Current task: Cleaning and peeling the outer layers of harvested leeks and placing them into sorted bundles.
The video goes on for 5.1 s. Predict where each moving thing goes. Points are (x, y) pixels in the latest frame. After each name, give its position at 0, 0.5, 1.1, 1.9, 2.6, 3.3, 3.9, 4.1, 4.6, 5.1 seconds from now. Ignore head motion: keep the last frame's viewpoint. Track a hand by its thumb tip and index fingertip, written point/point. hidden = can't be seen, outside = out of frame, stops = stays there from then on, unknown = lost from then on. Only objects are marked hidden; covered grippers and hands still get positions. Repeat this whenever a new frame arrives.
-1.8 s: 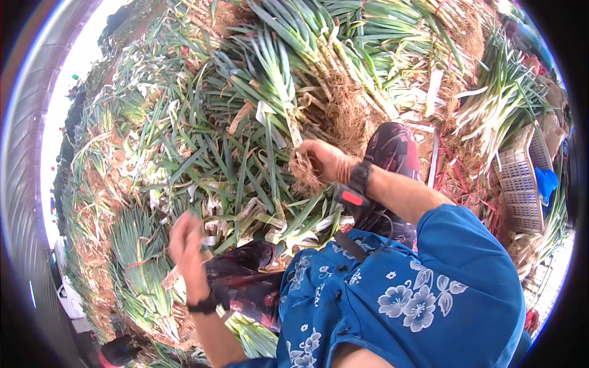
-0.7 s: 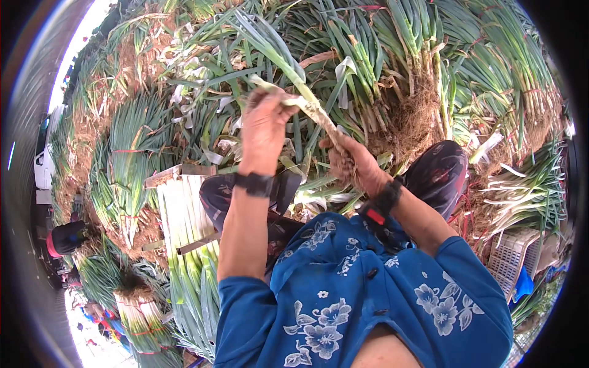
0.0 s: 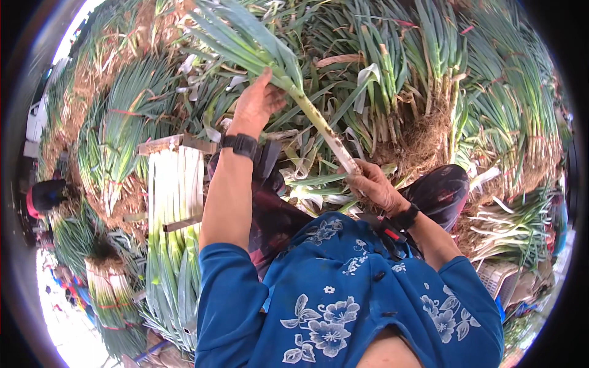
leek with long green leaves: (295, 92) (260, 100) (255, 106) (239, 110) (252, 107) (240, 122) (210, 107) (224, 113) (228, 114) (206, 118)
left hand: (265, 67)/(274, 71) (248, 86)/(248, 81) (244, 93)/(245, 88) (224, 98)/(226, 94) (242, 105)/(242, 98) (276, 137)/(288, 140) (185, 91)/(209, 82) (202, 98)/(220, 92) (211, 99)/(226, 96) (181, 104)/(193, 102)
right hand: (347, 173)/(338, 170) (273, 100)/(273, 95) (279, 107)/(274, 113) (323, 146)/(323, 147) (293, 157)/(293, 163) (286, 160)/(276, 191) (263, 147)/(264, 169) (261, 122)/(263, 122) (244, 120)/(243, 118) (311, 134)/(310, 137)

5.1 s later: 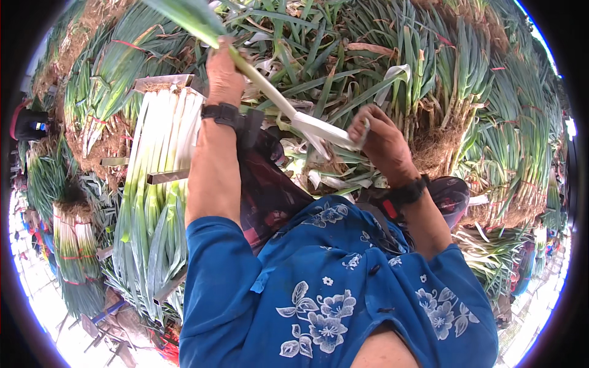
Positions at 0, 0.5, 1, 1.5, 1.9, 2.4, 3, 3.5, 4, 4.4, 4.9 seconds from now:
leek with long green leaves: (237, 61) (180, 70) (211, 57) (217, 74) (200, 62) (237, 55) (272, 61) (269, 62) (278, 65) (271, 76) (265, 80)
left hand: (214, 37)/(226, 39) (157, 50)/(169, 49) (182, 31)/(205, 22) (184, 51)/(197, 49) (175, 51)/(188, 51) (223, 33)/(234, 34) (259, 33)/(270, 31) (260, 37)/(263, 33) (266, 43)/(276, 39) (271, 50)/(276, 51) (262, 48)/(266, 55)
right hand: (368, 114)/(364, 116) (465, 164)/(463, 159) (279, 84)/(252, 100) (348, 158)/(337, 173) (430, 171)/(403, 173) (319, 87)/(317, 80) (269, 52)/(270, 46) (267, 59)/(268, 48) (284, 60)/(283, 47) (289, 100)/(291, 86) (325, 155)/(334, 147)

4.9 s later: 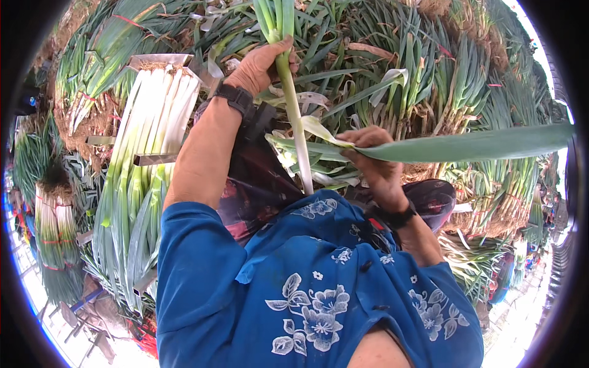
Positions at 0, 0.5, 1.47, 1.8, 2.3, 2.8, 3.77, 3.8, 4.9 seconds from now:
leek with long green leaves: (283, 69) (278, 59) (283, 59) (247, 52) (207, 61) (208, 64) (114, 177) (114, 174) (120, 157)
left hand: (287, 36)/(288, 44) (272, 34)/(283, 41) (276, 35)/(278, 36) (224, 22)/(230, 26) (179, 41)/(183, 45) (171, 43)/(180, 46) (94, 192)/(100, 187) (99, 190)/(106, 185) (145, 188)/(138, 177)
right hand: (344, 152)/(356, 145) (410, 89)/(407, 82) (279, 83)/(283, 77) (330, 72)/(334, 72) (444, 120)/(442, 121) (345, 117)/(332, 131) (351, 113)/(342, 112) (354, 113)/(346, 112) (368, 145)/(361, 145)

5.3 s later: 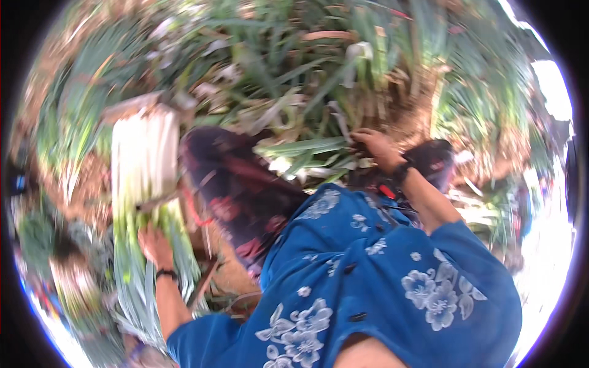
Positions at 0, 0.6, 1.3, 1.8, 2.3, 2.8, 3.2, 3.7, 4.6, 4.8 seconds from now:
leek with long green leaves: hidden (429, 70) (429, 70) (426, 49) (401, 37) (416, 33) (407, 35) (401, 18) (331, 59) (329, 64)
pair of leeks with tangled roots: hidden hidden (439, 68) (436, 54) (416, 46) (430, 42) (425, 46) (427, 50) (407, 59) (407, 59)
left hand: (153, 225)/(147, 218) (153, 219)/(146, 211) (156, 238)/(140, 240) (133, 214)/(121, 213) (248, 31)/(236, 25) (400, 54)/(385, 57) (397, 60)/(385, 57) (409, 60)/(403, 58) (362, 105)/(348, 98) (367, 122)/(349, 109)
right hand: (351, 132)/(347, 134) (387, 114)/(386, 113) (428, 81)/(429, 80) (426, 60)/(425, 62) (402, 77)/(399, 79) (403, 60)/(397, 59) (402, 64)/(395, 62) (404, 71)/(399, 72) (342, 77)/(337, 84) (323, 76)/(315, 85)

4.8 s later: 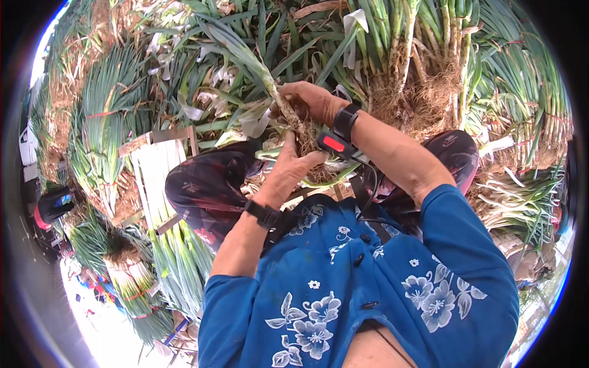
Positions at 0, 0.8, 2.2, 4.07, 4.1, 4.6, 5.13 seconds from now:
leek with long green leaves: (268, 81) (262, 65) (220, 98) (191, 125) (190, 126) (209, 121) (206, 130)
left hand: (323, 149)/(311, 126) (251, 156)/(258, 156) (201, 91)/(203, 80) (154, 107)/(163, 95) (156, 109)/(165, 97) (186, 103)/(184, 94) (188, 112)/(189, 99)
right hand: (277, 88)/(271, 101) (261, 58)/(261, 70) (235, 103)/(232, 102) (241, 155)/(233, 152) (238, 151)/(233, 145) (213, 119)/(222, 117) (234, 130)/(232, 127)

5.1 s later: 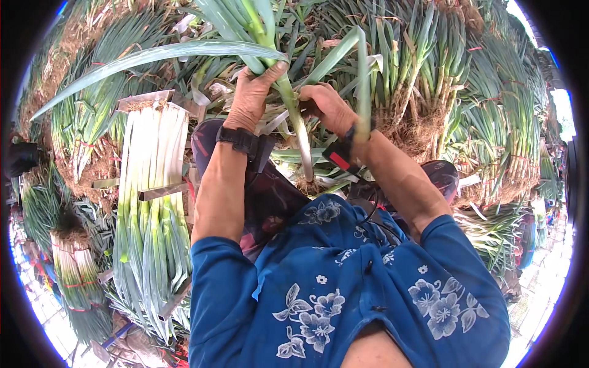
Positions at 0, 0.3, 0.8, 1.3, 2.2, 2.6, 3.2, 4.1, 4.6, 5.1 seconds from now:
leek with long green leaves: (283, 85) (267, 71) (222, 75) (279, 78) (308, 71) (321, 69) (300, 43) (231, 90) (146, 110) (185, 88)
left hand: (280, 61)/(278, 55) (248, 50)/(251, 46) (204, 57)/(207, 62) (265, 69)/(269, 64) (292, 60)/(296, 60) (301, 77)/(303, 75) (294, 113)/(292, 138) (207, 56)/(221, 70) (113, 96)/(129, 100) (147, 61)/(166, 72)
right hand: (297, 97)/(292, 97) (322, 93)/(313, 88) (386, 130)/(385, 119) (296, 120)/(293, 125) (334, 114)/(319, 136) (340, 122)/(325, 142) (342, 101)/(328, 118) (330, 105)/(319, 111) (448, 121)/(449, 126) (300, 116)/(278, 125)

